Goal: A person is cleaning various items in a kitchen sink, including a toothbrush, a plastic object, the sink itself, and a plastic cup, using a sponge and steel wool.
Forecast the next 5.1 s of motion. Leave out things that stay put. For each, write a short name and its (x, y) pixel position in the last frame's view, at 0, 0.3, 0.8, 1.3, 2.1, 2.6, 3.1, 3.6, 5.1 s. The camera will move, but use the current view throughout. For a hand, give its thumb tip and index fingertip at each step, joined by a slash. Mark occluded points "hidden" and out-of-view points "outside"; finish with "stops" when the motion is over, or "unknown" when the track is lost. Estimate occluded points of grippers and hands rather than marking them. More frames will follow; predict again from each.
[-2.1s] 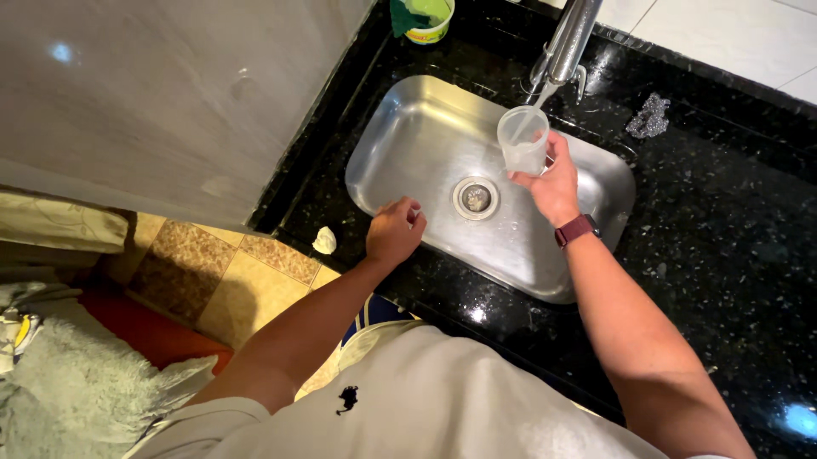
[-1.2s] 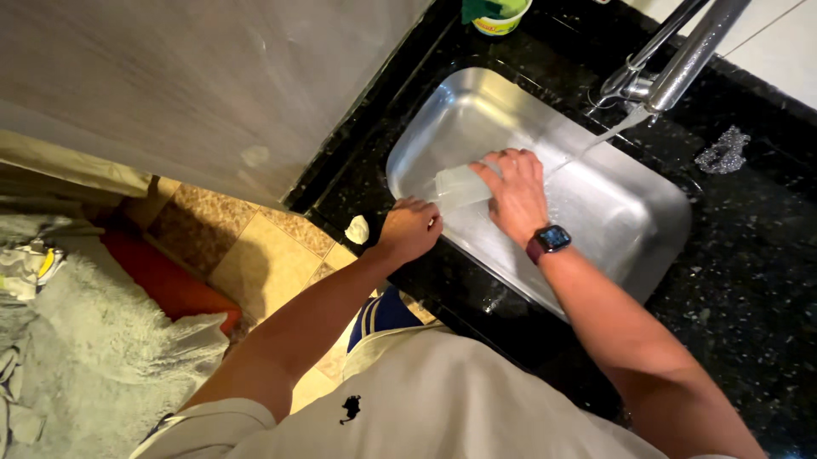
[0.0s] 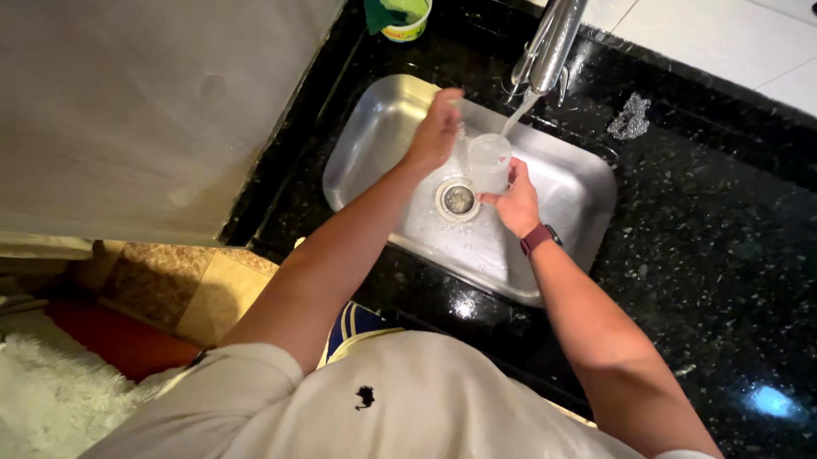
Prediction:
clear plastic cup: (490, 166) (488, 156) (510, 127) (415, 198) (502, 191) (515, 199) (516, 236) (527, 244) (454, 188)
left hand: (456, 124)/(465, 98) (478, 202)/(470, 148) (508, 173)/(495, 124) (405, 211)/(418, 176) (522, 174)/(488, 181) (526, 102)/(521, 123) (617, 87)/(596, 127) (595, 81)/(572, 110) (446, 176)/(432, 146)
right hand: (475, 198)/(503, 161) (472, 189)/(495, 150) (514, 149)/(503, 157) (479, 136)/(471, 149) (490, 216)/(517, 164) (495, 218)/(529, 188) (501, 254)/(532, 224) (510, 261)/(542, 230) (500, 226)/(495, 214)

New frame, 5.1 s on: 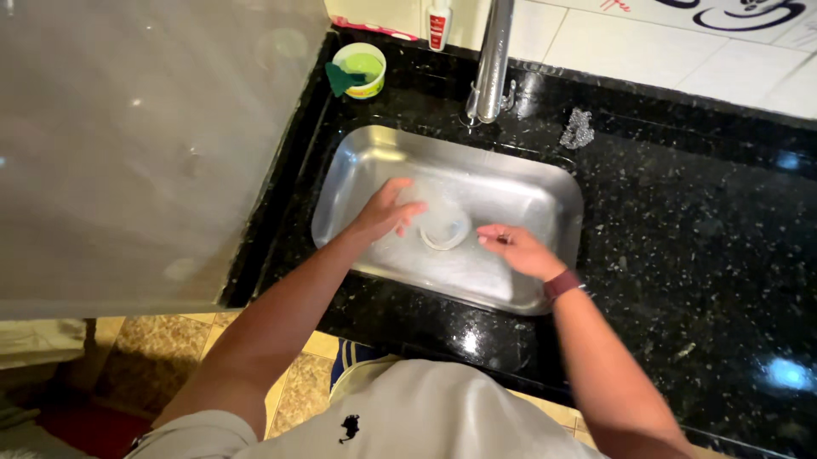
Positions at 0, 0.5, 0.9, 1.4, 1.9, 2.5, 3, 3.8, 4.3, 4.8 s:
clear plastic cup: (434, 214) (413, 225) (408, 197) (432, 175) (441, 190) (434, 43) hidden hidden hidden hidden
left hand: (424, 204)/(408, 181) (427, 227)/(407, 195) (421, 209)/(407, 171) (405, 188)/(390, 148) (418, 200)/(404, 154) outside unknown
right hand: (482, 240)/(475, 231) (479, 253)/(477, 243) (541, 237)/(523, 235) (564, 221)/(532, 217) (564, 206)/(530, 198) (517, 211)/(500, 201) unknown

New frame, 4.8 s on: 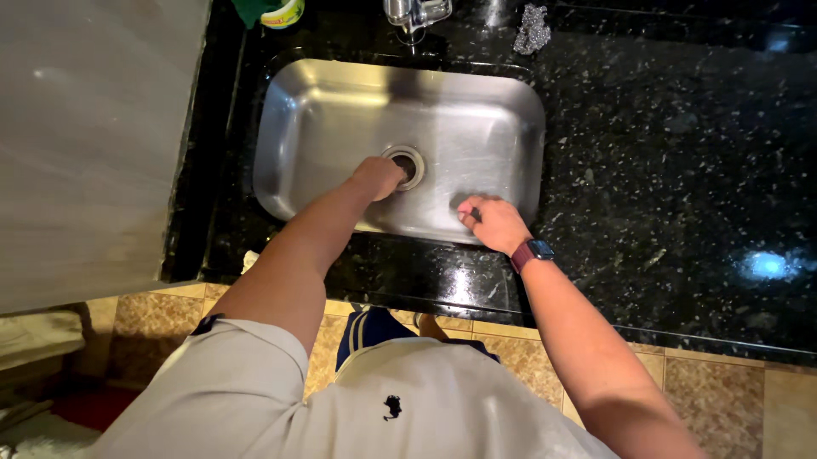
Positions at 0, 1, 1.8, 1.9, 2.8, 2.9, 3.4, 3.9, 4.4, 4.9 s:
round metal mesh sink strainer: (403, 167) (409, 165) (407, 165) (405, 165) (410, 161) (411, 160) (429, 164) outside outside outside
left hand: (392, 180)/(392, 183) (403, 180)/(404, 183) (398, 183)/(398, 179) (395, 182)/(396, 178) (402, 175)/(404, 177) (402, 175)/(405, 173) (419, 191)/(422, 183) outside outside outside
right hand: (458, 216)/(459, 212) (466, 210)/(467, 205) (432, 193)/(435, 166) (430, 204)/(445, 178) (458, 216)/(472, 223) (463, 222)/(472, 230) (550, 349)/(580, 326) outside outside outside

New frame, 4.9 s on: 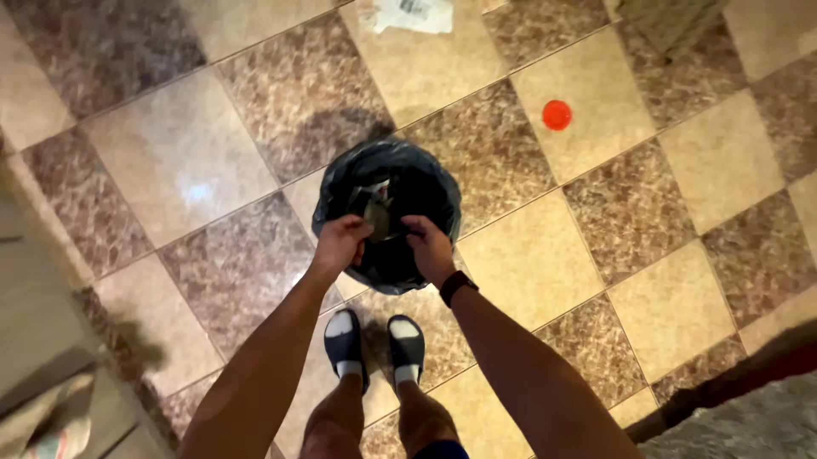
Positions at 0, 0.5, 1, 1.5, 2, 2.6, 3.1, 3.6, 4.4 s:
round metal mesh sink strainer: (377, 217) (387, 224) (379, 215) (381, 206) (338, 214) hidden hidden outside hidden
left hand: (371, 228)/(370, 229) (385, 226)/(381, 230) (379, 224)/(375, 226) (373, 205)/(368, 203) (341, 242)/(345, 237) unknown
right hand: (407, 236)/(403, 217) (406, 230)/(402, 211) (412, 238)/(411, 219) (413, 232)/(413, 213) (411, 220)/(412, 202) outside unknown

